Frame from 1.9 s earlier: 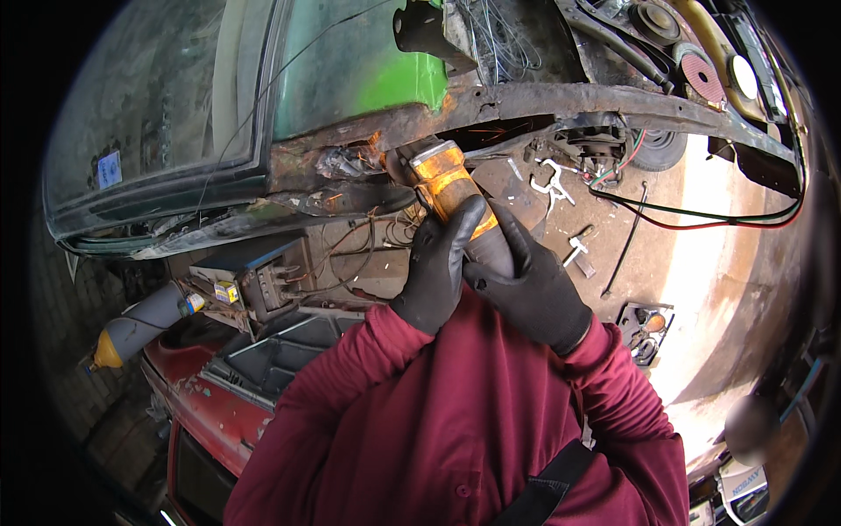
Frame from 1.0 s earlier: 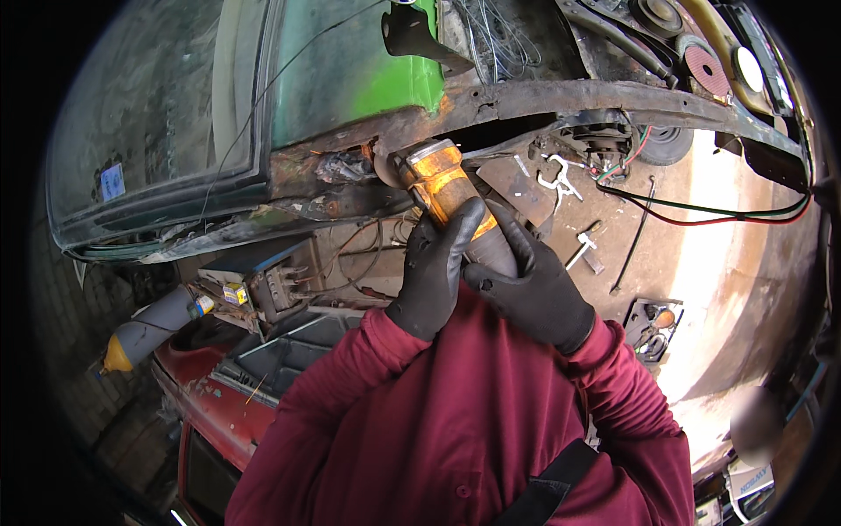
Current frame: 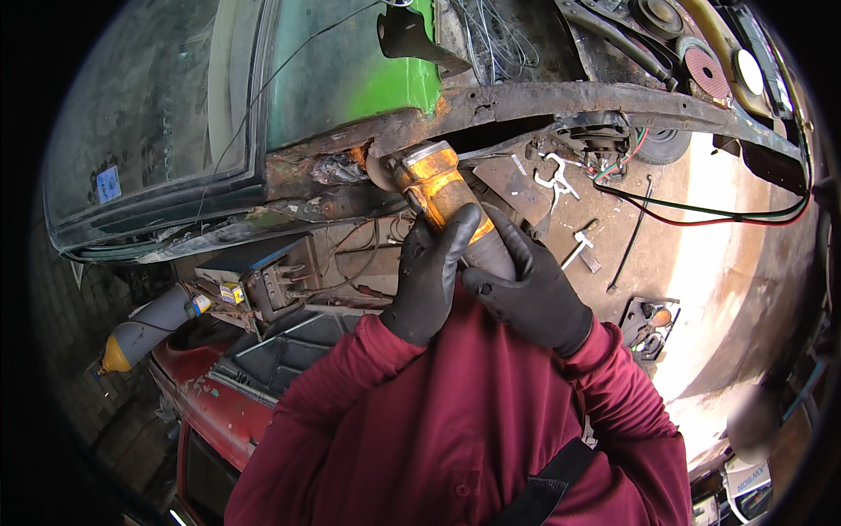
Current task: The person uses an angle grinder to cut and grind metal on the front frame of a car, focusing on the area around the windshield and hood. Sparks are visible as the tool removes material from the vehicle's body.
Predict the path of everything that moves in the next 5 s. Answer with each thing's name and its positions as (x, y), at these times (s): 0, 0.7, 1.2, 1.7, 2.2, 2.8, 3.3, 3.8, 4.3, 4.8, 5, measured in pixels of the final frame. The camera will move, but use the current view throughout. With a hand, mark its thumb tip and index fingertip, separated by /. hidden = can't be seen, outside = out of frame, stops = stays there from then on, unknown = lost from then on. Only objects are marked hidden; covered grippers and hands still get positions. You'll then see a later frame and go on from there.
left hand: (462, 223)/(471, 210) (474, 247)/(481, 201) (467, 241)/(485, 205) (468, 240)/(482, 202) (469, 240)/(486, 203) (464, 233)/(476, 199) (475, 231)/(477, 205) (471, 234)/(477, 207) (459, 240)/(477, 207) (467, 242)/(475, 213) (469, 241)/(473, 215)
right hand: (468, 277)/(481, 211) (469, 279)/(499, 207) (468, 277)/(491, 208) (468, 274)/(492, 208) (463, 276)/(489, 206) (464, 277)/(492, 212) stops

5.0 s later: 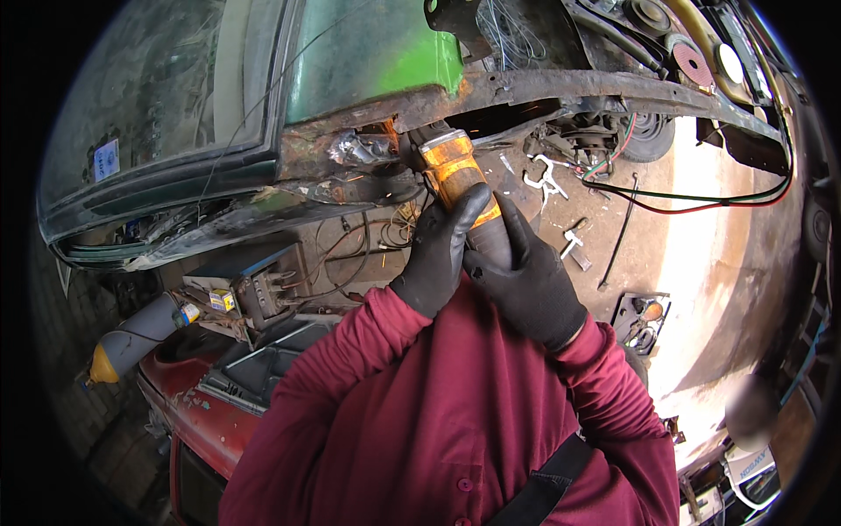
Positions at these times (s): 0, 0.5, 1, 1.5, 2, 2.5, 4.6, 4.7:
left hand: (486, 219)/(484, 198) (475, 199)/(482, 189) (479, 219)/(490, 189) (473, 215)/(493, 186) (480, 223)/(491, 183) (466, 223)/(488, 183) (466, 191)/(484, 178) (465, 194)/(482, 178)
right hand: (468, 262)/(502, 198) (469, 257)/(501, 194) (469, 258)/(496, 199) (466, 254)/(494, 196) (468, 255)/(497, 188) stops

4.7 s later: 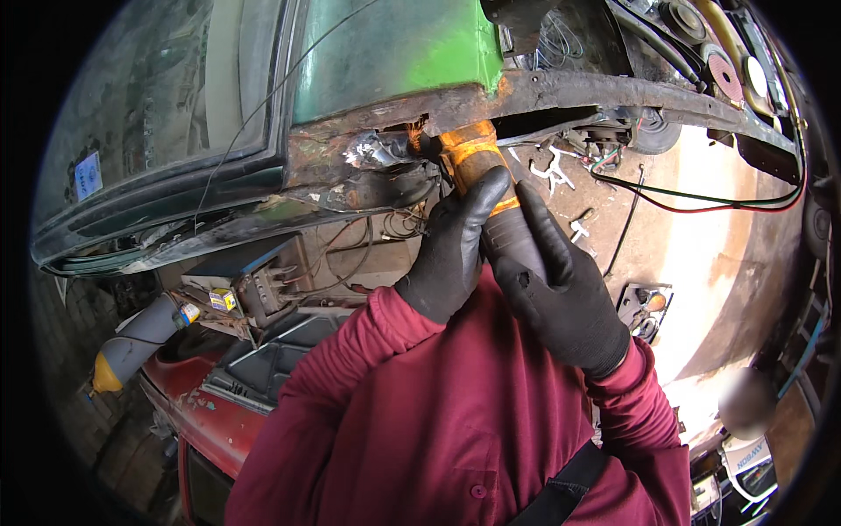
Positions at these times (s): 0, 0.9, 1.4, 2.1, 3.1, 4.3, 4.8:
orange and gray angle grinder: (488, 195) (487, 196) (485, 194) (485, 196) (484, 205) (493, 210) (573, 253)
left hand: (497, 197)/(512, 177) (497, 216)/(515, 185) (489, 207)/(502, 180) (501, 218)/(507, 187) (501, 210)/(504, 202) (506, 218)/(517, 214) (524, 231)/(559, 212)
right hand: (508, 264)/(526, 186) (505, 272)/(523, 191) (501, 274)/(522, 194) (496, 280)/(519, 203) (498, 283)/(517, 205) (509, 301)/(531, 219) (592, 331)/(598, 258)

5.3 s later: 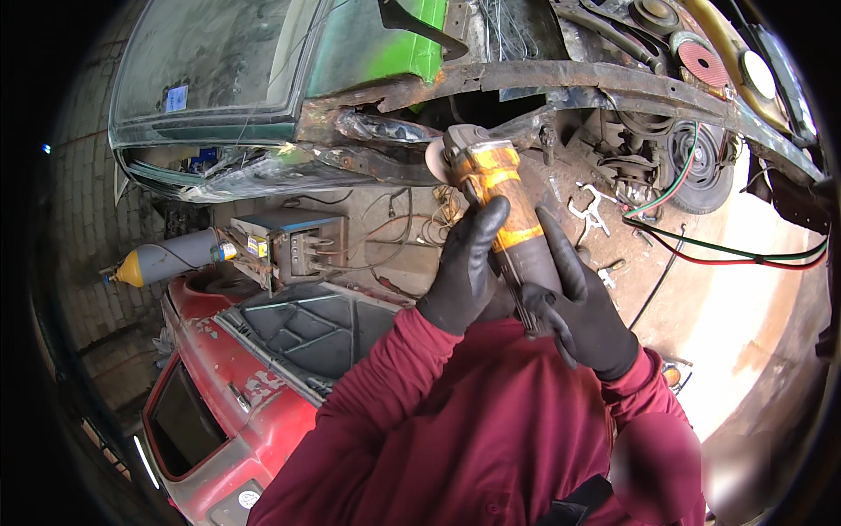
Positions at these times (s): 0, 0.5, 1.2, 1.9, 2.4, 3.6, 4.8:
orange and gray angle grinder: (507, 214) (472, 158) (481, 137) (492, 122) (492, 137) (477, 132) (479, 137)
left hand: (492, 200)/(521, 192) (446, 122)/(477, 127) (457, 108)/(485, 110) (467, 96)/(493, 96) (472, 108)/(494, 114) (452, 104)/(484, 101) (452, 101)/(479, 110)
right hand: (526, 292)/(541, 223) (482, 189)/(488, 148) (521, 171)/(504, 163) (536, 146)/(519, 139) (521, 152)/(505, 120) (511, 167)/(494, 149) (515, 168)/(492, 153)

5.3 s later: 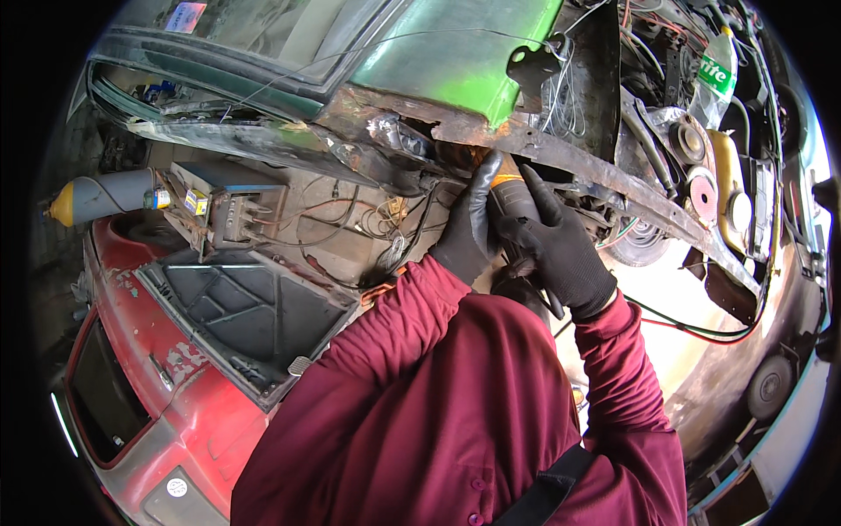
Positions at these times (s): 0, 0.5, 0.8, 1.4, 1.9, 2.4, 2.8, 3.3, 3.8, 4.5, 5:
orange and gray angle grinder: (506, 191) (482, 179) (478, 178) (479, 181) (457, 191) (449, 193) (449, 193) (454, 185) (455, 201) (443, 200) (417, 198)
left hand: (485, 157)/(508, 160) (479, 162)/(501, 171) (478, 155)/(497, 168) (457, 159)/(492, 166) (436, 164)/(472, 170) (429, 159)/(467, 170) (428, 166)/(467, 176) (434, 155)/(471, 165) (433, 174)/(471, 183) (445, 206)/(455, 195) (411, 223)/(428, 204)
right hand: (505, 227)/(515, 179) (473, 209)/(505, 165) (480, 209)/(487, 173) (463, 223)/(467, 185) (436, 219)/(490, 169) (427, 222)/(481, 170) (423, 220)/(484, 173) (429, 210)/(471, 171) (429, 240)/(482, 195) (407, 256)/(469, 207) (375, 257)/(418, 217)

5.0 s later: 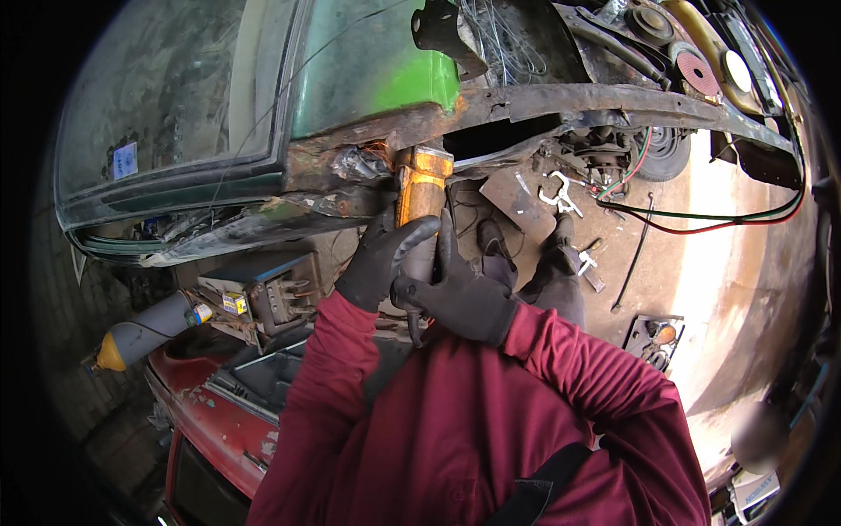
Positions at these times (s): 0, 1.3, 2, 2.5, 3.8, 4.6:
orange and gray angle grinder: (420, 214) (382, 215) (408, 212) (433, 203) (452, 185) (455, 219)
left hand: (426, 241)/(434, 215) (387, 238)/(407, 223) (415, 233)/(439, 210) (431, 185)/(455, 203) (432, 147)/(459, 150) (455, 203)/(482, 197)
right hand: (403, 290)/(432, 231) (399, 182)/(392, 166) (413, 178)/(432, 158) (435, 172)/(440, 166) (428, 185)/(449, 135) (443, 214)/(475, 168)

